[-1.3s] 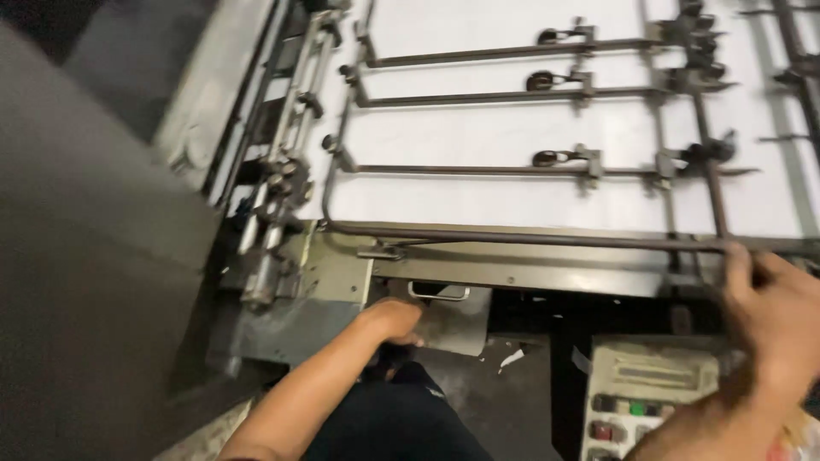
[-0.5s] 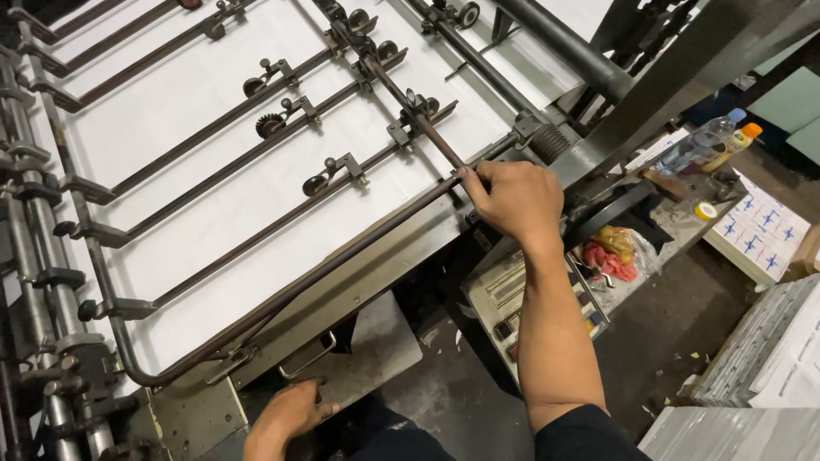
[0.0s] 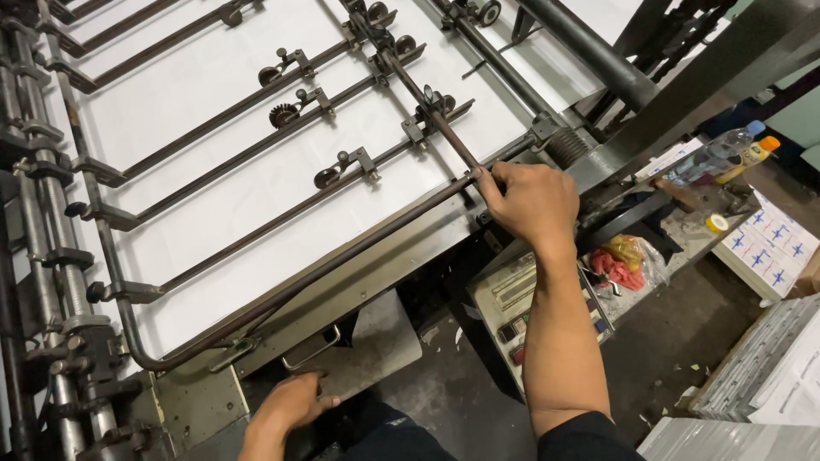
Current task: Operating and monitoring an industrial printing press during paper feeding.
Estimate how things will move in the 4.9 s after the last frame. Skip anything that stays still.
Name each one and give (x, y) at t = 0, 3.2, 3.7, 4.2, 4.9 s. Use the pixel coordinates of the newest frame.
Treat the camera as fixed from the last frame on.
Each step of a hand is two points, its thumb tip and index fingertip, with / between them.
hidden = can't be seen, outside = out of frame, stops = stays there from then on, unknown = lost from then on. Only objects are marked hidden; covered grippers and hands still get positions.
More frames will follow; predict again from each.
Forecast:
left hand: (337, 402)/(319, 377) (338, 411)/(317, 401) (335, 412)/(315, 400) stops

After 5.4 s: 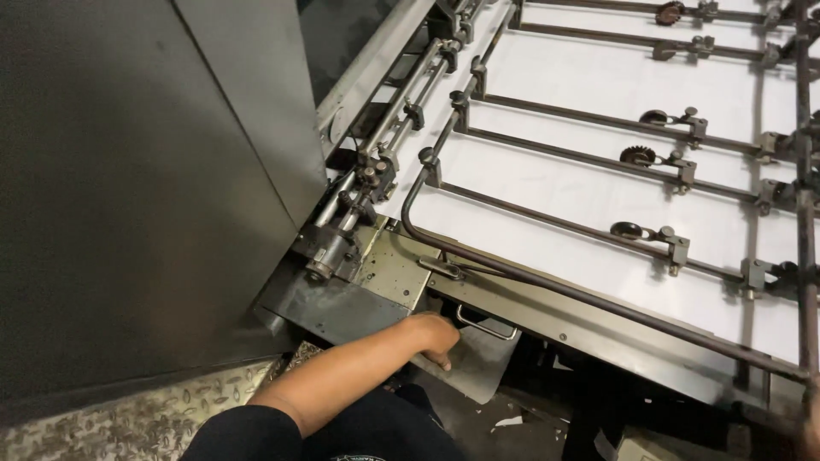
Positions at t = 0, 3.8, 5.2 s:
left hand: (446, 371)/(437, 346) (449, 372)/(439, 348) (449, 364)/(451, 333)
right hand: (793, 310)/(786, 333) (731, 311)/(744, 324) outside

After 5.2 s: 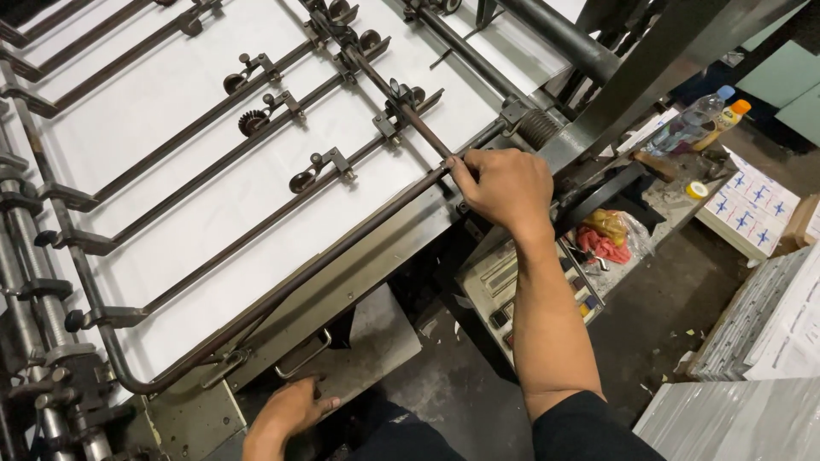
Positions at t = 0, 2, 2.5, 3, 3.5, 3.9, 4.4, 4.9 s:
left hand: (337, 401)/(316, 379) (301, 400)/(278, 383) (307, 403)/(286, 383) (315, 400)/(290, 383) (328, 412)/(305, 399) (326, 416)/(301, 414) (327, 420)/(303, 415) (328, 403)/(304, 391)
right hand: (450, 162)/(466, 172) (433, 164)/(437, 172) (434, 165)/(438, 170) (439, 160)/(449, 170) (435, 168)/(456, 174) (441, 167)/(463, 174) (443, 170)/(458, 173) (443, 158)/(459, 167)

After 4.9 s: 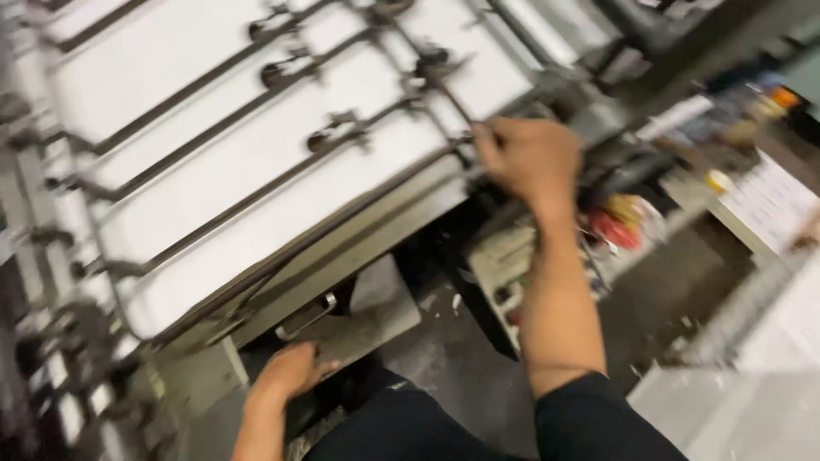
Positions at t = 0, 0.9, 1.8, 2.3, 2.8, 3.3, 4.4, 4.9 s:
left hand: (337, 366)/(314, 351) (328, 368)/(309, 345) (334, 366)/(312, 346) (346, 371)/(327, 347) (341, 378)/(320, 364) (339, 387)/(316, 379) (339, 387)/(318, 377) (342, 382)/(321, 370)
right hand: (476, 127)/(491, 138) (486, 135)/(491, 142) (486, 134)/(491, 141) (490, 140)/(502, 146) (476, 140)/(497, 149) (475, 146)/(495, 165) (478, 149)/(499, 163) (481, 144)/(500, 158)

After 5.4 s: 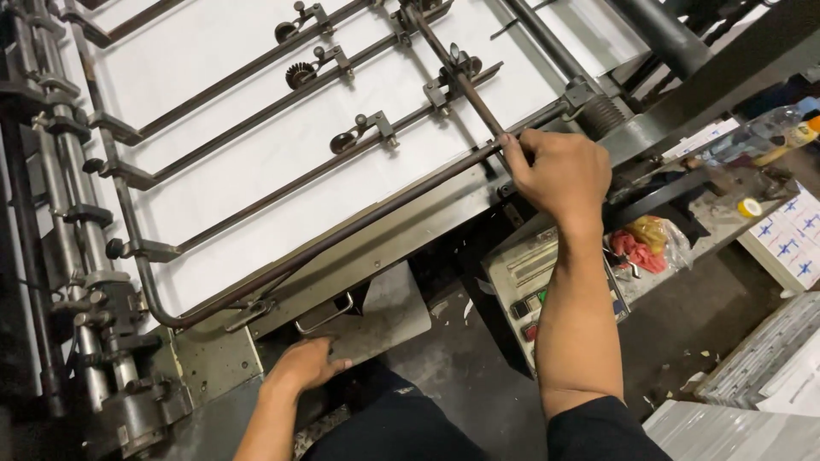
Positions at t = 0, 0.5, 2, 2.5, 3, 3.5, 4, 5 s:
left hand: (350, 364)/(329, 344) (347, 363)/(328, 345) (344, 383)/(323, 372) (341, 380)/(321, 369) (333, 384)/(312, 374) (330, 382)/(309, 372) (330, 383)/(310, 367) (329, 383)/(309, 373)

